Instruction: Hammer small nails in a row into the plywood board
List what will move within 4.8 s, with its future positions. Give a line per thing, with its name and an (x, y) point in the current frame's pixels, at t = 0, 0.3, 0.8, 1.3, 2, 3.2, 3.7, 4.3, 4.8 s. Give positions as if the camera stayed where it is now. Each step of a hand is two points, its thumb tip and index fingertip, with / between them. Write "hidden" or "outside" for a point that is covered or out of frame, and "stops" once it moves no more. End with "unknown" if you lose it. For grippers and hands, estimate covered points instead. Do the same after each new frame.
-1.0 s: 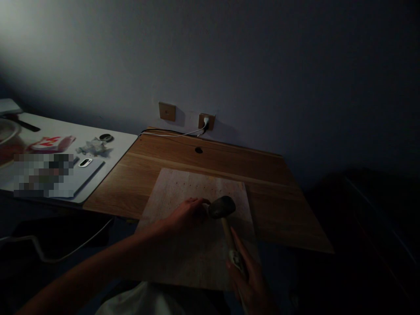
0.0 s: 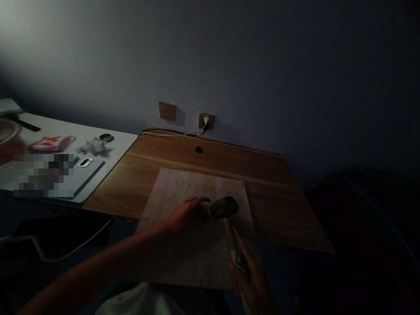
rubber mallet with wooden handle: (230, 235) (227, 238) (230, 238) (226, 238) (228, 240) (246, 232) stops
left hand: (204, 219)/(211, 204) (204, 218)/(210, 201) (203, 217)/(209, 204) (203, 218)/(210, 204) (204, 218)/(210, 204) (204, 217)/(212, 203) (211, 207)/(219, 203) (227, 190)/(230, 189) (226, 189)/(230, 188)
right hand: (230, 258)/(233, 231) (230, 261)/(230, 234) (232, 260)/(232, 233) (229, 262)/(230, 236) (230, 262)/(230, 236) (244, 246)/(247, 224) (243, 244)/(247, 224) unknown

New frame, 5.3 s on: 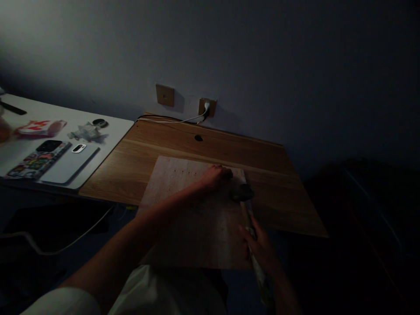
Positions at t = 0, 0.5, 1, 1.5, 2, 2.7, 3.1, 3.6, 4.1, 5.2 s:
rubber mallet with wooden handle: (247, 219) (249, 210) (240, 203) (244, 202) (240, 202) (240, 204) (245, 209) (244, 211) (244, 210) (238, 201)
left hand: (228, 179)/(231, 178) (228, 179)/(229, 179) (228, 178)/(229, 179) (227, 179)/(228, 178) (228, 179)/(229, 178) (228, 179)/(228, 178) (218, 184)/(224, 180) (201, 201)/(203, 201) (213, 178)/(220, 177) (217, 176)/(223, 166)
right hand: (239, 224)/(240, 215) (241, 211)/(242, 213) (231, 202)/(232, 199) (235, 200)/(236, 191) (232, 201)/(234, 193) (232, 202)/(233, 195) (237, 209)/(239, 206) (234, 211)/(237, 210) (235, 210)/(238, 205) (229, 200)/(231, 200)

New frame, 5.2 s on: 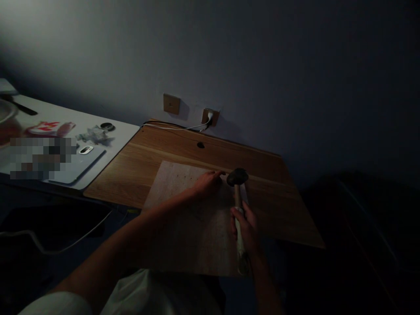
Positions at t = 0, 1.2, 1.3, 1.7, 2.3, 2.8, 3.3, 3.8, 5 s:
rubber mallet with wooden handle: (239, 207) (242, 225) (242, 226) (242, 226) (241, 226) (227, 207) (226, 210) (232, 215) (223, 207)
left hand: (218, 183)/(224, 173) (200, 212)/(202, 218) (200, 217)/(202, 221) (208, 179)/(213, 178) (211, 183)/(215, 182) (210, 184)/(217, 173) (198, 201)/(205, 198) (202, 187)/(209, 189) (203, 181)/(210, 172)
right hand: (230, 206)/(232, 207) (234, 229)/(235, 225) (234, 228)/(234, 224) (235, 227)/(235, 225) (234, 227)/(234, 226) (219, 207)/(221, 210) (218, 209)/(219, 205) (224, 217)/(226, 218) (216, 207)/(219, 208)

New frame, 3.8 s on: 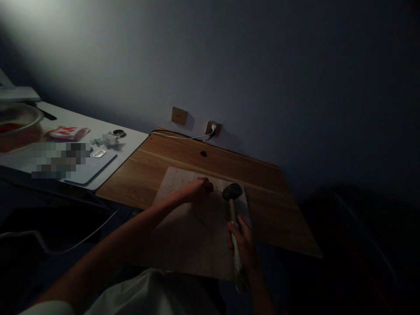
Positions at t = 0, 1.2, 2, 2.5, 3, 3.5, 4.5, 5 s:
rubber mallet with wooden handle: (234, 220) (226, 211) (222, 209) (231, 229) (230, 230) (230, 230) (213, 208) (211, 208)
left hand: (206, 192)/(212, 194) (207, 187)/(213, 179) (202, 189)/(206, 183) (206, 223)/(208, 226) (204, 193)/(209, 193) (196, 185)/(203, 182) (198, 185)/(204, 177) (199, 186)/(203, 178)
right hand: (227, 220)/(228, 223) (219, 211)/(222, 213) (215, 208)/(216, 208) (224, 234)/(226, 225) (223, 234)/(223, 227) (223, 234)/(225, 224) (206, 208)/(207, 210) (203, 208)/(205, 209)

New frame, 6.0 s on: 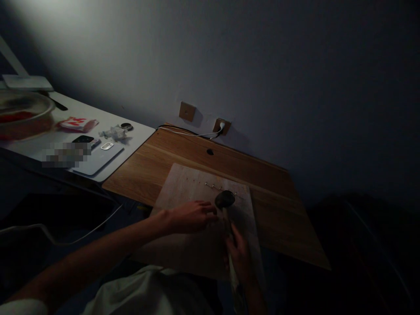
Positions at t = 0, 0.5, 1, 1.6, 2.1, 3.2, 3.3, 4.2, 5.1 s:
rubber mallet with wooden handle: (228, 227) (227, 228) (227, 226) (224, 221) (209, 203) (223, 221) (224, 225) stops
left hand: (208, 220)/(215, 221) (212, 226)/(213, 228) (196, 182)/(202, 181) (195, 184)/(202, 179) (197, 183)/(203, 171) (200, 196)/(206, 186) unknown
right hand: (222, 232)/(224, 221) (222, 231)/(224, 220) (221, 230)/(222, 221) (217, 225)/(218, 218) (201, 204)/(202, 199) (218, 226)/(218, 219) (219, 229)/(220, 220) stops

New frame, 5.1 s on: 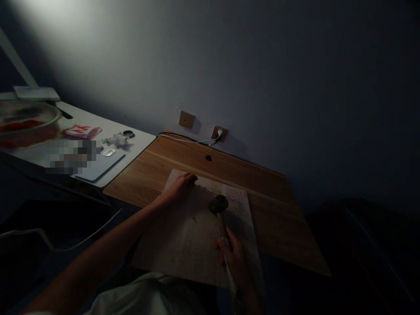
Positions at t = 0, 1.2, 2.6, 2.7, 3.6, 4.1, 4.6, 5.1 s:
rubber mallet with wooden handle: (223, 232) (203, 207) (215, 228) (215, 228) (215, 228) (215, 228) (209, 219) (196, 205)
left hand: (191, 184)/(198, 181) (190, 184)/(196, 179) (193, 226)/(196, 225) (192, 225)/(196, 225) (185, 184)/(193, 180) (183, 183)/(190, 178) stops
right hand: (218, 235)/(221, 226) (196, 205)/(196, 207) (209, 232)/(212, 223) (209, 232)/(212, 223) (210, 232)/(212, 223) (209, 233)/(213, 223) (202, 222)/(202, 216) (189, 205)/(188, 203)

